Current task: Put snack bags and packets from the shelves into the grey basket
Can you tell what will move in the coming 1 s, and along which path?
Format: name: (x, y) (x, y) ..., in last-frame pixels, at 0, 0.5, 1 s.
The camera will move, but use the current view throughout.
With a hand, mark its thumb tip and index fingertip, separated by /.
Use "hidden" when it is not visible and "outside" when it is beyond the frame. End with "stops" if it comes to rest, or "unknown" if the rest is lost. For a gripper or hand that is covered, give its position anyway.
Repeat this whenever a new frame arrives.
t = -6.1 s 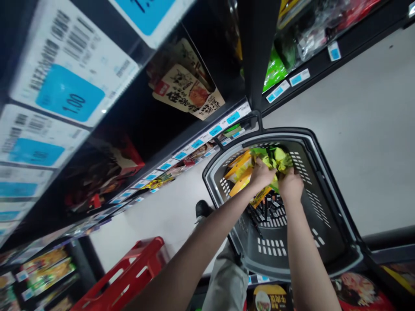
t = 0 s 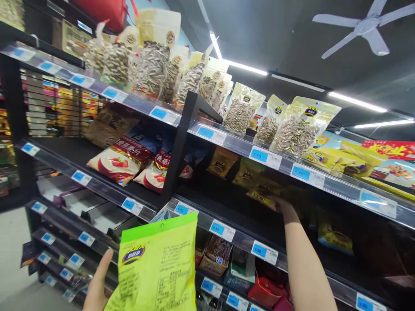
green and yellow snack bag: hidden (216, 252) (230, 229)
brown-topped yellow snack bag: hidden (281, 241) (231, 302)

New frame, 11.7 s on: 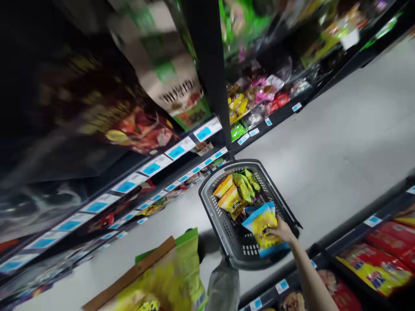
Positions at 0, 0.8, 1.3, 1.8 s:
green and yellow snack bag: hidden hidden (255, 219) (249, 212)
brown-topped yellow snack bag: hidden hidden (244, 231) (239, 219)
blue and yellow snack bag: (274, 249) (257, 217) (265, 216) (265, 216)
blue and yellow snack bag: (265, 227) (257, 207) stops
right hand: (266, 229)/(270, 219) (257, 212)/(262, 212) (251, 227)/(253, 225) (248, 227)/(254, 221)

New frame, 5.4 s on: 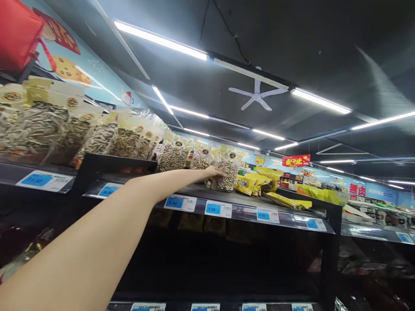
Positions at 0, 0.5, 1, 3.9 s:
clear bag of sunflower seeds: (225, 169) (233, 209) outside hidden

